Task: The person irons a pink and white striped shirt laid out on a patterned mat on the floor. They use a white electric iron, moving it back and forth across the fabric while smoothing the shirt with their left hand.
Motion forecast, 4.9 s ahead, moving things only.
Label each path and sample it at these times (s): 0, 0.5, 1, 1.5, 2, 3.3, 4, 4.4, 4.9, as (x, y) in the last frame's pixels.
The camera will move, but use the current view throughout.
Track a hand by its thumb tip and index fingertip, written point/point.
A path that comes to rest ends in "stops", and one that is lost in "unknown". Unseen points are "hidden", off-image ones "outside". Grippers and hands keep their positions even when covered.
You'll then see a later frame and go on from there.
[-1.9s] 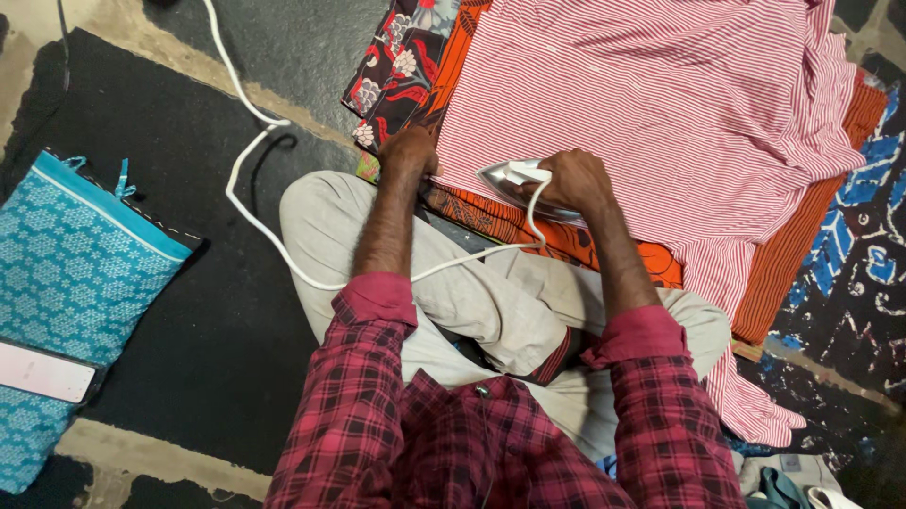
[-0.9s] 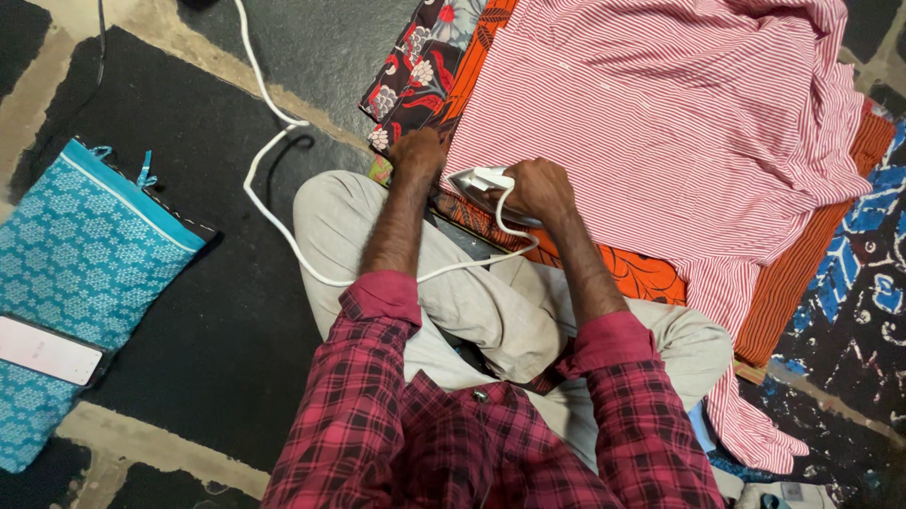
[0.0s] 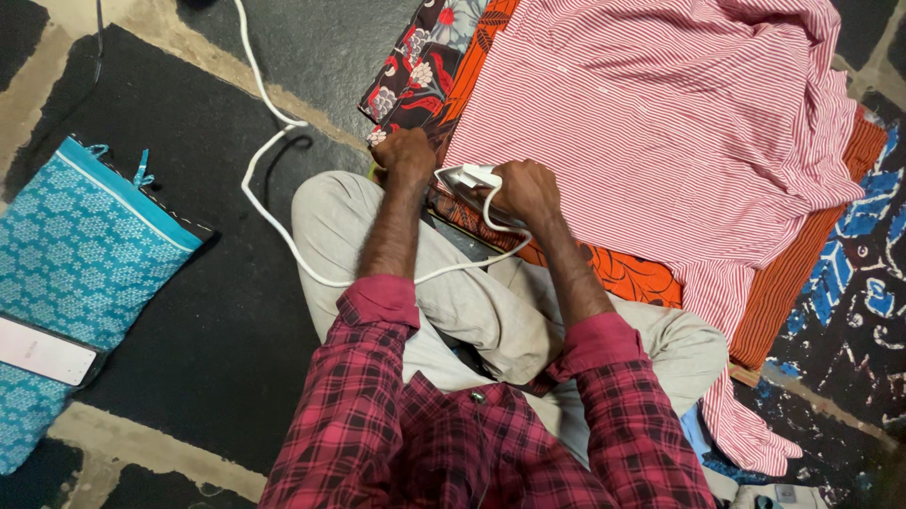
white electric iron: (483, 192) (483, 186) (481, 179) (488, 170) (500, 188) (527, 179) (623, 244) (589, 221) (544, 202)
left hand: (423, 161)/(410, 165) (429, 157)/(422, 157) (434, 163)/(421, 161) (434, 160)/(432, 161) (440, 160)/(453, 125) (441, 158)/(463, 115) (480, 181)/(484, 115) (495, 207)/(493, 125) (481, 210)/(485, 124)
right hand: (479, 193)/(491, 177) (471, 180)/(492, 171) (475, 170)/(497, 162) (483, 161)/(501, 165) (486, 177)/(513, 190) (522, 168)/(547, 177) (621, 246)/(634, 233) (579, 223)/(598, 211) (531, 203)/(552, 191)

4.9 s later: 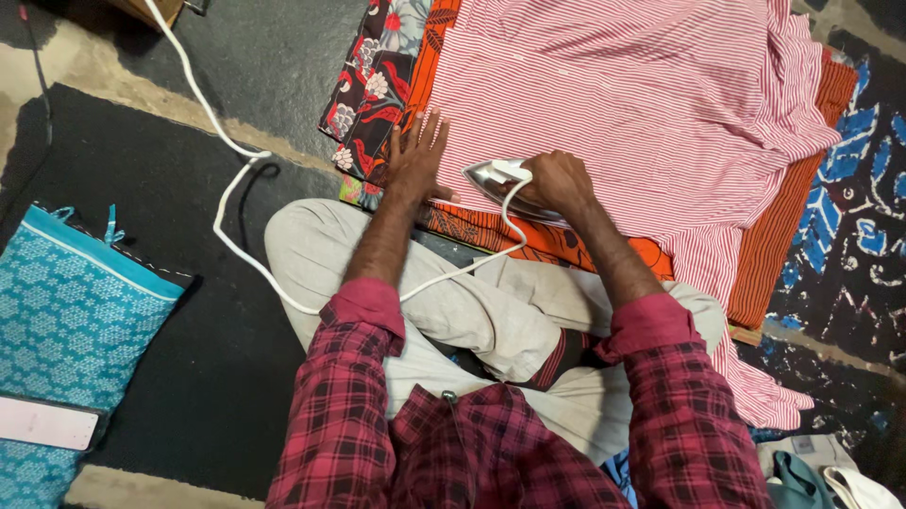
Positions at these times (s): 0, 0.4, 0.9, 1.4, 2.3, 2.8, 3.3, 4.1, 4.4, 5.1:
white electric iron: (515, 188) (539, 196) (509, 186) (558, 200) (518, 191) (515, 196) (534, 210) (502, 202) (551, 206) (482, 190)
left hand: (454, 205)/(444, 117) (452, 210)/(437, 115) (442, 207)/(429, 113) (429, 198)/(422, 110) (432, 197)/(432, 109) (424, 199)/(432, 115) (420, 195)/(431, 114) (408, 194)/(428, 120) stops
right hand: (502, 191)/(522, 176) (528, 198)/(548, 185) (499, 187)/(518, 173) (553, 205)/(570, 192) (508, 198)/(530, 182) (501, 201)/(524, 188) (525, 221)/(543, 197) (496, 206)/(516, 190) (538, 210)/(561, 196) (472, 194)/(489, 177)

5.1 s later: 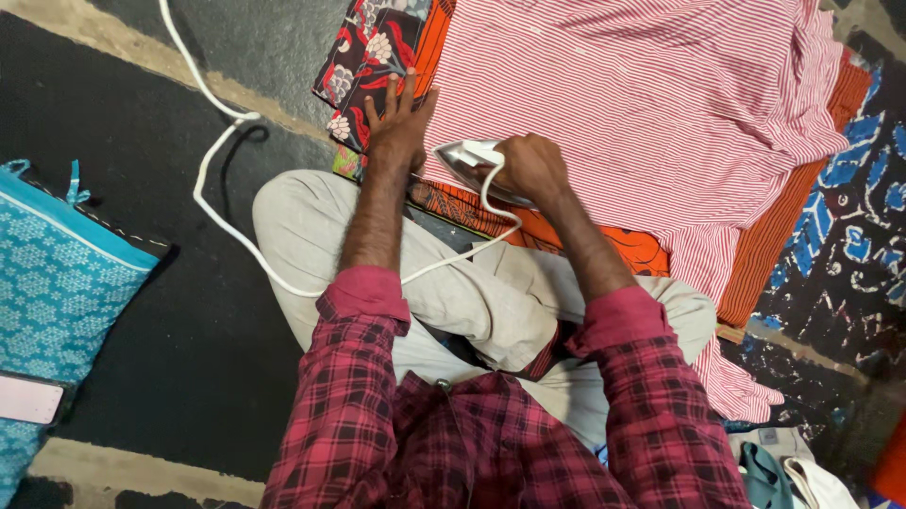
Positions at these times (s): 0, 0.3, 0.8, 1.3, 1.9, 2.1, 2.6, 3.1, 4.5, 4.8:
white electric iron: (487, 170) (495, 172) (553, 185) (505, 167) (509, 169) (545, 179) (524, 166) (485, 150) (491, 125) (516, 137)
left hand: (402, 161)/(435, 84) (410, 164)/(437, 85) (420, 171)/(435, 85) (431, 169)/(442, 80) (429, 174)/(438, 85) (425, 172)/(436, 84) (420, 166)/(434, 80) (432, 156)/(431, 73) (421, 151)/(439, 77) (430, 154)/(437, 79)
right hand: (476, 174)/(495, 156) (481, 174)/(499, 158) (545, 183)/(567, 174) (490, 170)/(507, 148) (498, 169)/(518, 160) (538, 177)/(556, 166) (517, 165)/(535, 156) (473, 145)/(490, 128) (476, 117)/(499, 111) (510, 125)/(528, 129)

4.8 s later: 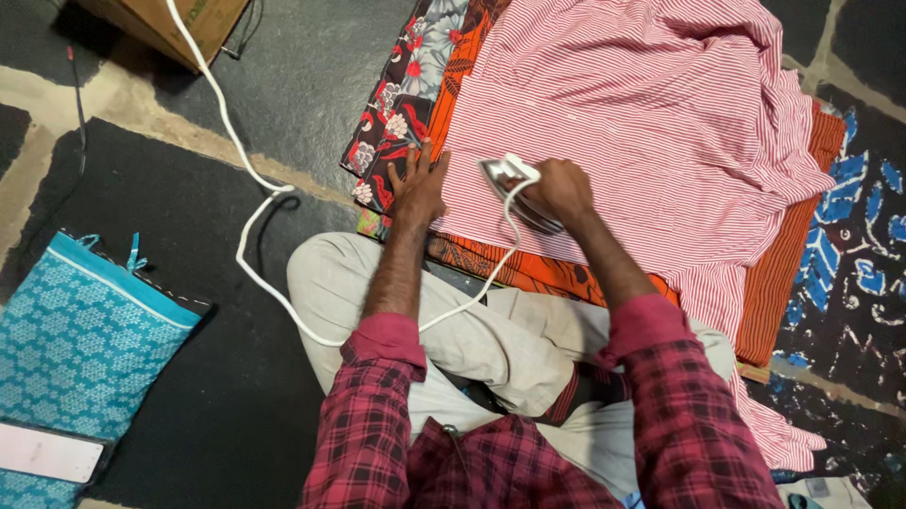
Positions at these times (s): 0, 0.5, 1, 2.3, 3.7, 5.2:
white electric iron: (521, 194) (540, 189) (503, 151) (510, 159) (520, 154) (531, 170)
left hand: (444, 212)/(448, 149) (429, 198)/(449, 145) (437, 204)/(452, 144) (483, 223)/(471, 156) stops
right hand: (515, 183)/(531, 186) (525, 181)/(552, 186) (487, 141)/(513, 145) (496, 145)/(522, 154) (508, 139)/(530, 145) (526, 155)/(542, 168)

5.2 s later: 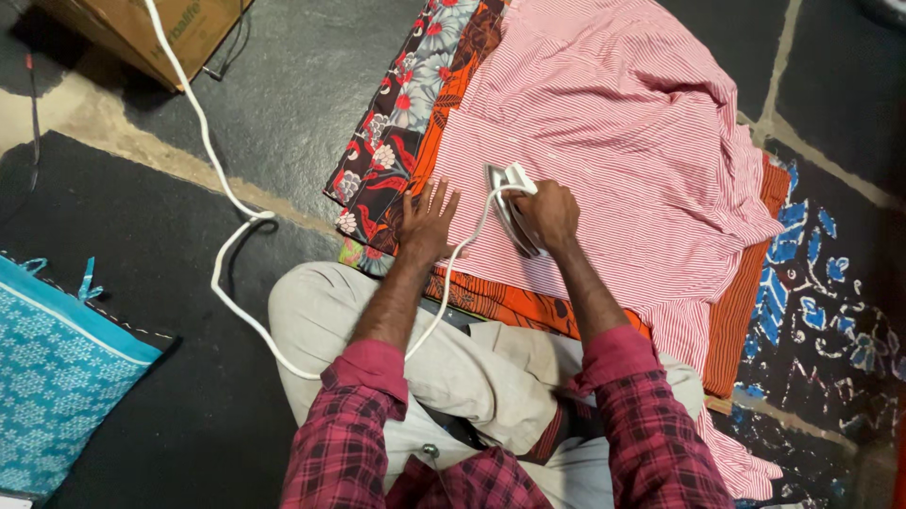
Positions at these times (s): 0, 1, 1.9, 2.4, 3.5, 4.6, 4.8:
white electric iron: (515, 206) (514, 191) (520, 185) (519, 193) (568, 239) (599, 240) (588, 242)
left hand: (466, 259)/(457, 189) (466, 255)/(459, 187) (467, 255)/(457, 185) (465, 253)/(456, 185) (467, 252)/(462, 184) (466, 252)/(460, 183) (472, 240)/(461, 183)
right hand: (510, 192)/(526, 204) (510, 175)/(523, 189) (517, 169)/(526, 181) (515, 178)/(529, 194) (562, 223)/(571, 232) (595, 219)/(601, 235) (585, 226)/(594, 241)

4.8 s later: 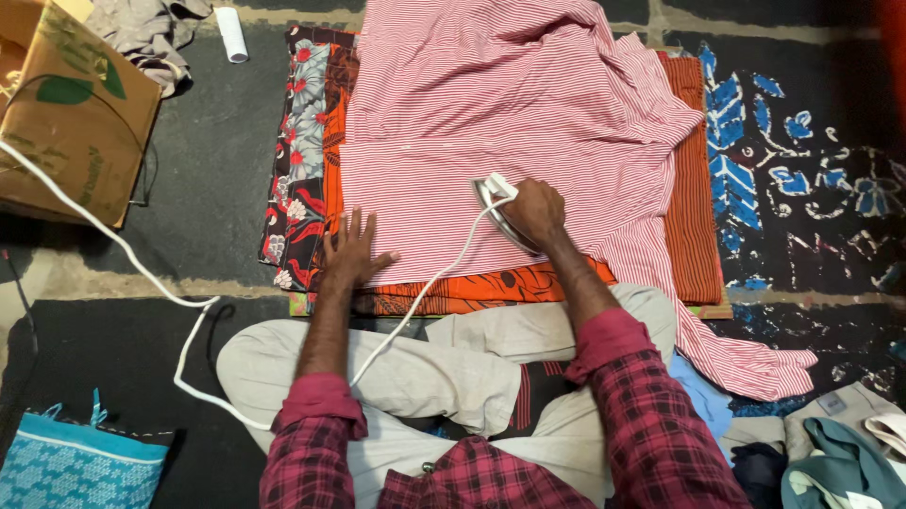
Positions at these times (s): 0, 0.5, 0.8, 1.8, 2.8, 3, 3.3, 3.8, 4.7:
white electric iron: (508, 212) (503, 208) (503, 194) (492, 182) (478, 170) (477, 173) (474, 181) (467, 166) (455, 164)
left hand: (401, 257)/(371, 211) (416, 204)/(393, 172) (410, 207)/(390, 175) stops
right hand: (497, 199)/(515, 208) (493, 193)/(511, 204) (493, 181)/(511, 190) (478, 169)/(499, 172) (465, 157)/(484, 162) (464, 164)/(486, 167) (460, 174)/(480, 170) (452, 154)/(474, 157) (437, 155)/(460, 154)

